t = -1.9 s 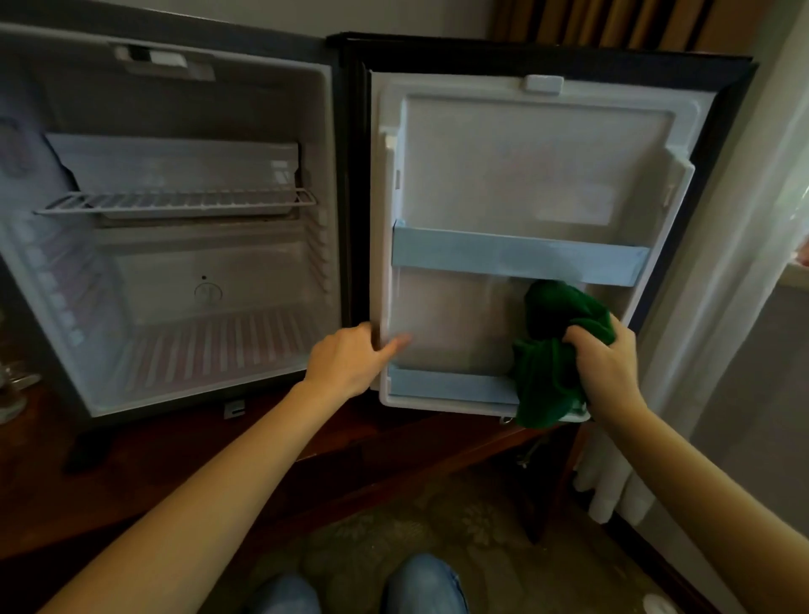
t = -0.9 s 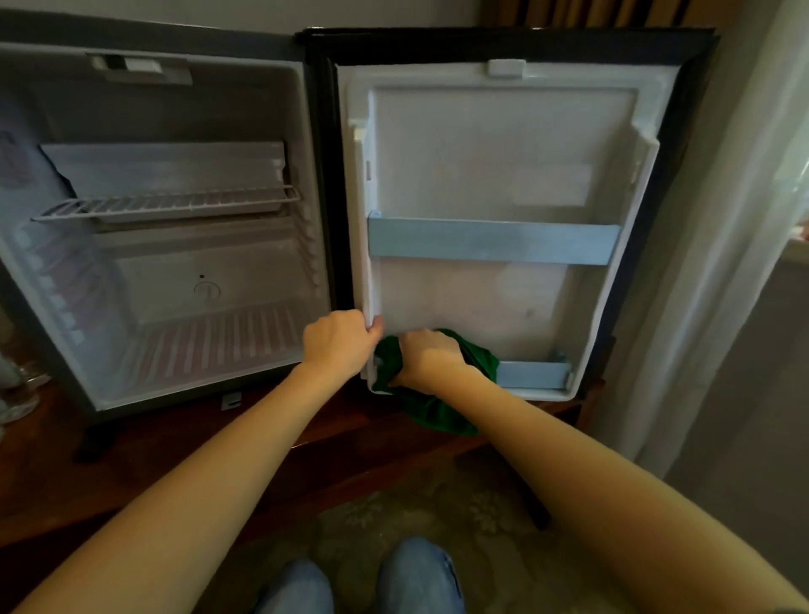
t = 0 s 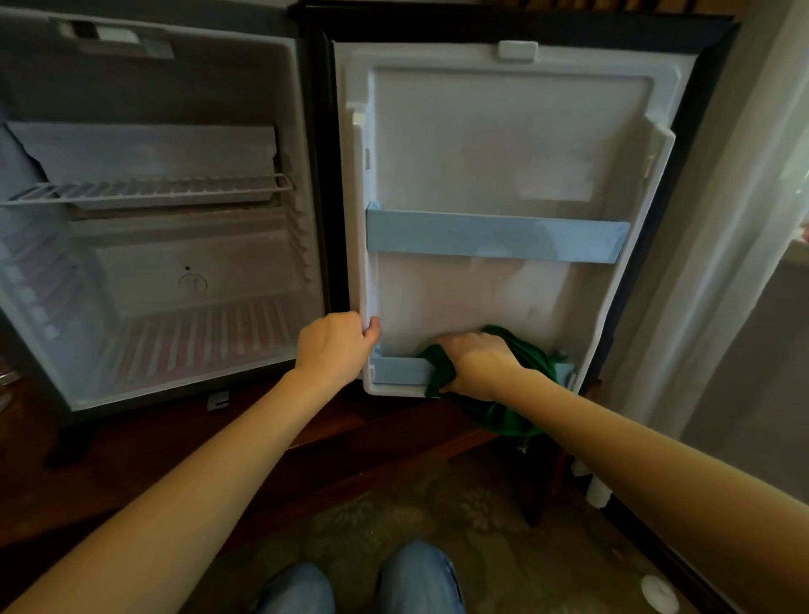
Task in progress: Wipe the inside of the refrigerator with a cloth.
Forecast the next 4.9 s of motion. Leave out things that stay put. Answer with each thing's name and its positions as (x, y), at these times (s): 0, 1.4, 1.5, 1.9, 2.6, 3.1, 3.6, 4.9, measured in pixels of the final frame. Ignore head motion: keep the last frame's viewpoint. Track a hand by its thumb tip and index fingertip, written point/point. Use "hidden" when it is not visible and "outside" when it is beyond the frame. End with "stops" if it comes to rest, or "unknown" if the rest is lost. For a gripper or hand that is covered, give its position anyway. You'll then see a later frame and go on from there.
green cloth: (498, 377) (526, 391) (535, 357) (461, 166) (441, 206) (479, 237) (763, 241) (553, 439)
mini refrigerator door: (503, 220) (501, 226) (502, 229) (505, 238) (510, 231) (504, 234) (493, 231) (489, 221)
left hand: (374, 315)/(354, 345) (380, 319)/(346, 347) (384, 324)/(343, 349) (361, 326)/(343, 344) (363, 323)/(349, 341) (367, 324)/(352, 340) (409, 290)/(374, 293) (503, 357)/(499, 296)
right hand: (431, 391)/(430, 344) (503, 350)/(503, 338) (524, 318)/(530, 300) (415, 128)/(397, 66) (369, 199)/(360, 125) (417, 283)/(379, 251) (806, 191)/outside (561, 423)/(537, 395)

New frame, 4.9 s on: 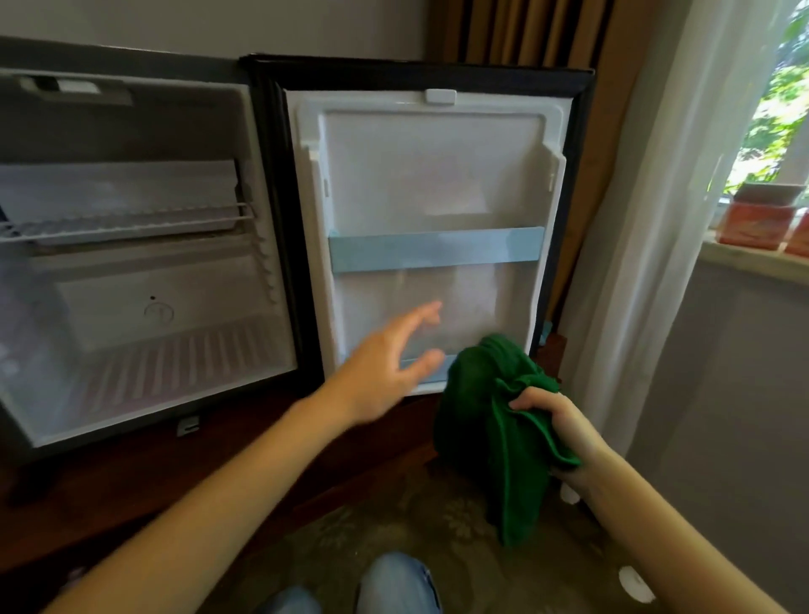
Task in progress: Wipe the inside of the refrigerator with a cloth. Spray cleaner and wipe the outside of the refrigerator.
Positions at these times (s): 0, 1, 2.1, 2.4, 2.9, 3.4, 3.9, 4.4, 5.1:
green cloth: (498, 428) (269, 181) (305, 431) (230, 174) (448, 206) (322, 267) outside outside (62, 530)
mini refrigerator door: (427, 238) (438, 236) (449, 271) (446, 289) (435, 279) (395, 341) (131, 377) (132, 279) (168, 259)
left hand: (447, 357)/(442, 304) (300, 163)/(287, 159) (235, 377)/(267, 395) (257, 121)/(235, 116) (539, 222)/(517, 210) (296, 245)/(313, 249) unknown
right hand: (502, 411)/(485, 390) (412, 249)/(412, 233) (392, 268)/(376, 226) (523, 223)/(503, 165) (588, 268)/(647, 184) (525, 387)/(557, 285) (22, 442)/outside outside outside

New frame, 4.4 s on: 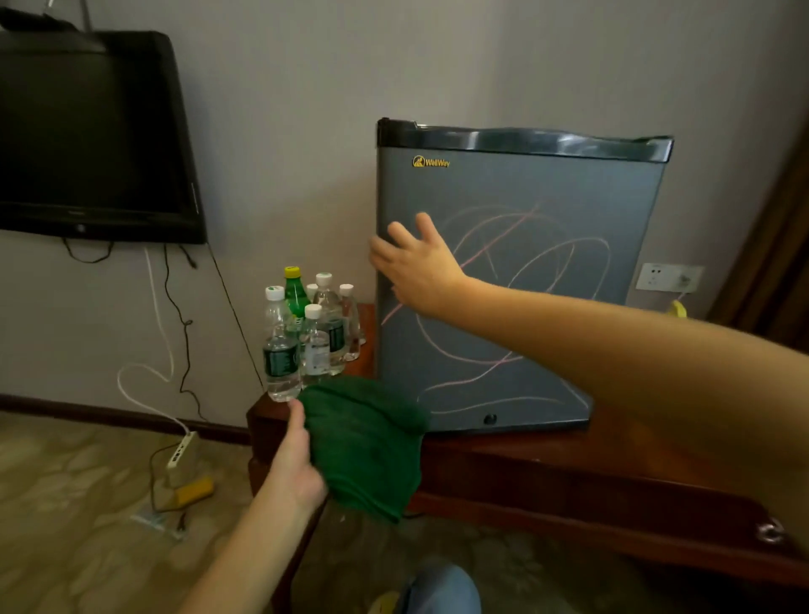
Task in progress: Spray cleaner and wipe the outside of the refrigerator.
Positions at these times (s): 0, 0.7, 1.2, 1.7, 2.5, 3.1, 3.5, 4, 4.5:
green cloth: (364, 443) (438, 423) (502, 417) (568, 421) (534, 459) (404, 481) (406, 473) (454, 458) (508, 452)
mini refrigerator door: (508, 285) (512, 276) (504, 269) stops
yellow-green spray bottle: (679, 311) (679, 311) (679, 311) (662, 349) (680, 370) (558, 386) (666, 431) (618, 452) (664, 409)
left hand: (302, 394)/(349, 404) (437, 376)/(446, 390) (520, 385)/(508, 381) (566, 378)/(563, 378) (525, 399)/(520, 401) (385, 404)/(384, 411) (394, 400)/(390, 407) (445, 393)/(437, 400) (501, 392)/(499, 402)
right hand: (397, 281)/(374, 247) (395, 254)/(380, 230) (618, 369)/(614, 349) (643, 334)/(684, 330) (658, 328)/(664, 299) (535, 312)/(546, 324) (627, 363)/(627, 363) (576, 408)/(558, 384) (654, 373)/(665, 352)

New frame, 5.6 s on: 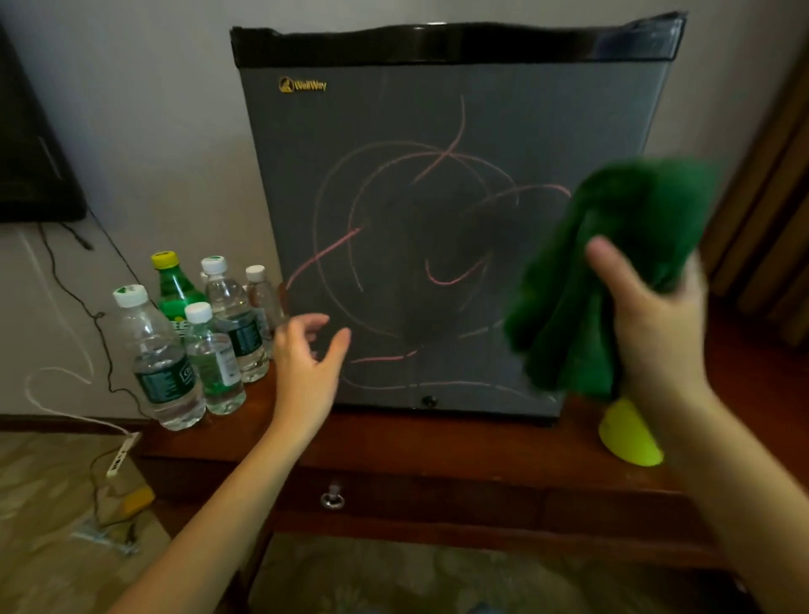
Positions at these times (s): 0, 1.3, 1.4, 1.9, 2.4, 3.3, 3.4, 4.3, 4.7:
green cloth: (609, 272) (460, 309) (454, 183) (403, 331) (343, 263) (574, 140) (597, 163) (421, 244) (353, 390)
left hand: (343, 328)/(331, 318) (285, 337)/(287, 296) (285, 336)/(287, 295) (277, 359)/(275, 315) (281, 360)/(293, 329) (288, 270)/(269, 214) (290, 269)/(272, 217) (281, 284)/(268, 226) (265, 295)/(268, 227)
right hand: (601, 234)/(630, 205) (435, 298)/(392, 300) (430, 194)/(373, 183) (374, 340)/(333, 335) (303, 284)/(267, 276) (564, 149)/(550, 81) (586, 166)/(599, 87) (409, 253)/(361, 206) (327, 421)/(301, 417)

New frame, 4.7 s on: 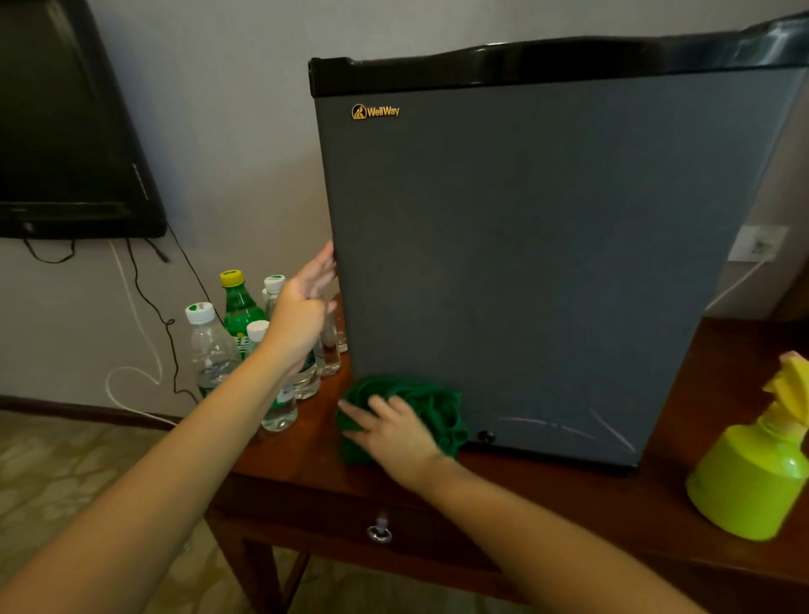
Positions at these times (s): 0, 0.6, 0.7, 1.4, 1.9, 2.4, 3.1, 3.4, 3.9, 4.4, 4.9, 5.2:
green cloth: (404, 418) (554, 456) (499, 448) (546, 490) (387, 463) (570, 508) (607, 473) (641, 369) (639, 483) (674, 303) (613, 356) (396, 278)
left hand: (324, 319)/(330, 250) (345, 304)/(331, 244) (347, 304)/(332, 244) (345, 309)/(330, 245) (345, 309)/(328, 245) (341, 312)/(324, 251) (434, 411)/(431, 344) (435, 413)/(433, 350) (432, 413)/(429, 350) (437, 410)/(433, 350) (433, 406)/(432, 344) (372, 378)/(365, 321)
right hand: (377, 448)/(350, 442) (528, 486)/(477, 465) (471, 475)/(435, 470) (515, 495)/(470, 446) (353, 464)/(332, 429) (536, 497)/(490, 449) (607, 501)/(557, 470) (658, 364)/(601, 342) (630, 526)/(583, 490) (697, 340)/(677, 280) (582, 364)/(613, 302) (360, 288)/(331, 275)

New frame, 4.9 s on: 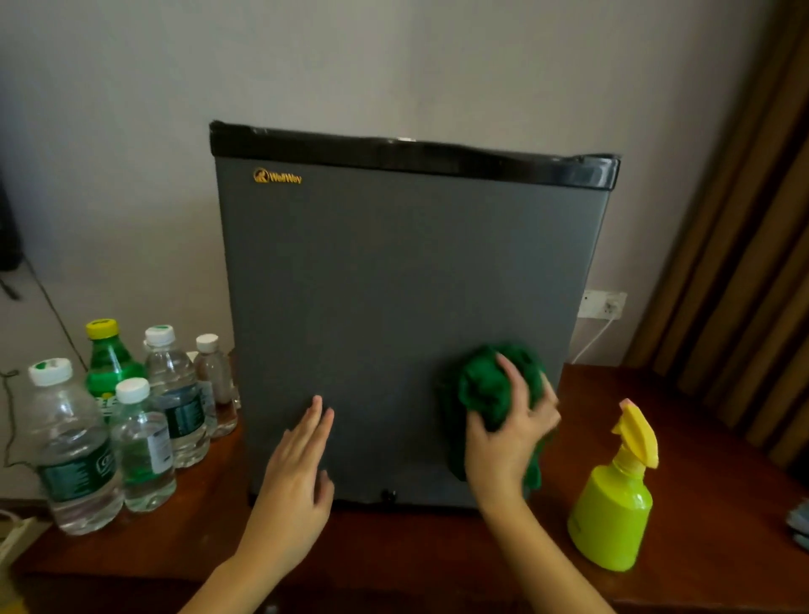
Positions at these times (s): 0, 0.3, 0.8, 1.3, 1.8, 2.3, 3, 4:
green cloth: (496, 408) (296, 334) (553, 228) (336, 199) (575, 285) outside outside outside
yellow-green spray bottle: (614, 499) (614, 499) (614, 499) (614, 499) (614, 499) (614, 499) (616, 496) (616, 46)
left hand: (332, 466)/(331, 402) (266, 440)/(260, 380) (236, 383)/(231, 320) (216, 341)/(213, 289) (356, 432)/(341, 373) outside/(432, 588) (454, 525)/(467, 533) outside
right hand: (472, 415)/(493, 359) (255, 346)/(223, 331) (541, 226)/(566, 158) (328, 214)/(282, 150) (573, 259)/(553, 189) outside/(434, 608) (589, 448)/(621, 403) outside

